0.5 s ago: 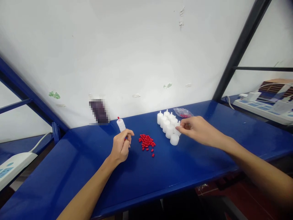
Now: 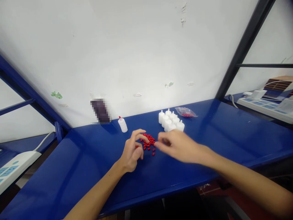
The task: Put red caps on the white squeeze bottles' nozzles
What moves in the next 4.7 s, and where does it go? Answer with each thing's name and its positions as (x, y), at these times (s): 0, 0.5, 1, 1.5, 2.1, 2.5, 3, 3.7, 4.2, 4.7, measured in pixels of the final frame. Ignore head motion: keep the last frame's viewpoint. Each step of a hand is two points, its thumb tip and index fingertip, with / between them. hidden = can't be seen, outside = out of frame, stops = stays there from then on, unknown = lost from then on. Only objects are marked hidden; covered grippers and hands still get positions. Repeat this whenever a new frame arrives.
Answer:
white squeeze bottle with red cap: (123, 125) (123, 125) (123, 125) (123, 125) (123, 124) (124, 126) (136, 138) (126, 136) (140, 143) (138, 140)
left hand: (142, 148)/(145, 133) (141, 141)/(140, 141) (123, 127)/(123, 144) (148, 143)/(145, 141) (125, 122)/(114, 114) (128, 126)/(127, 122) (141, 140)/(139, 138) (133, 135)/(131, 139) (148, 147)/(146, 142) (141, 142)/(142, 139)
right hand: (157, 142)/(164, 148) (141, 134)/(148, 144) (155, 128)/(156, 137) (144, 137)/(149, 143) (177, 128)/(189, 134) (172, 134)/(184, 134) (145, 140)/(151, 147) (159, 138)/(166, 147) (146, 141)/(151, 145) (189, 138)/(198, 148)

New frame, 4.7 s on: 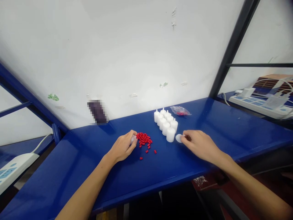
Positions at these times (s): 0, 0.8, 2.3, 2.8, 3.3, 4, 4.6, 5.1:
white squeeze bottle with red cap: (133, 139) (134, 140) (132, 141) (125, 137) (123, 142) (130, 141) (132, 142) (107, 137)
left hand: (136, 140)/(137, 138) (140, 144)/(139, 137) (136, 135)/(133, 144) (132, 139)/(129, 137) (129, 138)/(131, 132) (137, 140)/(138, 133) (137, 143)/(135, 142) (113, 125)/(113, 137)
right hand: (181, 135)/(188, 144) (147, 173)/(151, 171) (139, 134)/(146, 142) (140, 137)/(141, 138) (167, 133)/(172, 141) (175, 124)/(183, 134) (138, 140)/(141, 147) (144, 133)/(143, 137)

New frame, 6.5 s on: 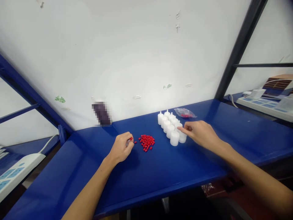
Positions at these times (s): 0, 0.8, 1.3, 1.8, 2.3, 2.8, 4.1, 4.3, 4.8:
white squeeze bottle with red cap: hidden (142, 151) (117, 137) (141, 144) (137, 143) (132, 143) (140, 149) (123, 139) (133, 136)
left hand: (131, 141)/(131, 146) (150, 155)/(154, 135) (120, 127)/(126, 127) (147, 148)/(145, 140) (130, 143)/(133, 149) (132, 138)/(135, 137) (149, 148)/(143, 153) (125, 131)/(123, 144) (139, 134)/(135, 142)
right hand: (178, 127)/(189, 134) (147, 151)/(151, 156) (148, 146)/(150, 147) (143, 138)/(147, 145) (184, 123)/(193, 130) (180, 122)/(191, 128) (145, 143)/(153, 152) (154, 133)/(159, 143) (152, 149)/(153, 149)

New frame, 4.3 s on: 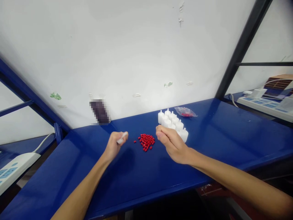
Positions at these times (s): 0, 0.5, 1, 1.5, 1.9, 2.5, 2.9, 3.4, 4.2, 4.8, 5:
white squeeze bottle with red cap: (122, 139) (132, 135) (145, 147) hidden hidden hidden hidden hidden hidden hidden hidden
white squeeze bottle: (184, 135) (184, 135) (184, 135) (184, 135) (184, 135) (184, 135) (184, 135) (184, 135) (185, 135) (169, 168) (157, 174)
left hand: (124, 130)/(122, 144) (139, 134)/(135, 142) (151, 152)/(148, 144) (150, 164)/(139, 162) (144, 139)/(141, 145) (135, 133)/(131, 140) (135, 133)/(132, 140) (138, 136)/(131, 144) (137, 137)/(130, 144) (141, 154)/(134, 159) (141, 139)/(140, 144)
right hand: (155, 133)/(160, 144) (152, 149)/(153, 149) (152, 143)/(157, 150) (187, 123)/(198, 130) (188, 123)/(203, 128) (192, 128)/(199, 138) (193, 127)/(196, 136) (192, 125)/(196, 136) (186, 129)/(185, 128) (169, 170)/(162, 168) (152, 182)/(147, 182)

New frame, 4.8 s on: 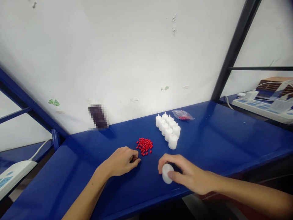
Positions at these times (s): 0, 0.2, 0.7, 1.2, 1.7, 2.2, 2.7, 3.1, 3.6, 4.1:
white squeeze bottle: (168, 173) (156, 179) (147, 151) (149, 154) (150, 158) (150, 161) (149, 176) (151, 159) (154, 156) (152, 158)
white nozzle top with red cap: hidden hidden hidden hidden (133, 139) (117, 138) (118, 136) stops
left hand: (140, 159)/(133, 165) (139, 144)/(138, 149) (142, 145)/(144, 146) (144, 145)/(147, 147) (128, 135)/(130, 136) (115, 134)/(114, 134) (136, 143)/(139, 140) (137, 137)/(137, 136) (149, 148)/(148, 148) (119, 130)/(118, 130)
right hand: (166, 175)/(160, 173) (151, 189)/(146, 188) (138, 153)/(144, 155) (143, 139)/(145, 157) (141, 144)/(141, 155) (145, 155)/(149, 168) (142, 183)/(148, 184) (145, 147)/(145, 162) (146, 144)/(150, 158) (144, 145)/(140, 149)

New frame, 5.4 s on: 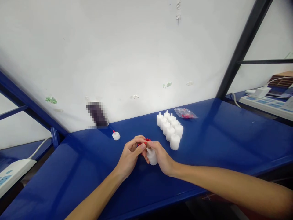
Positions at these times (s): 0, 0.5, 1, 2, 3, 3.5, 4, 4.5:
white squeeze bottle: (152, 156) (152, 157) (153, 158) (146, 180) (149, 159) (149, 154) (151, 147) (152, 146)
left hand: (145, 144)/(146, 145) (148, 149)/(150, 148) (147, 149)/(150, 150) (111, 129)/(111, 128) (108, 139)/(109, 130) unknown
right hand: (147, 141)/(146, 157) (145, 143)/(145, 150) (144, 145)/(146, 144) (143, 184)/(138, 193) (139, 165)/(142, 165) (146, 155)/(147, 155) (140, 150)/(141, 153) (139, 143)/(146, 148)

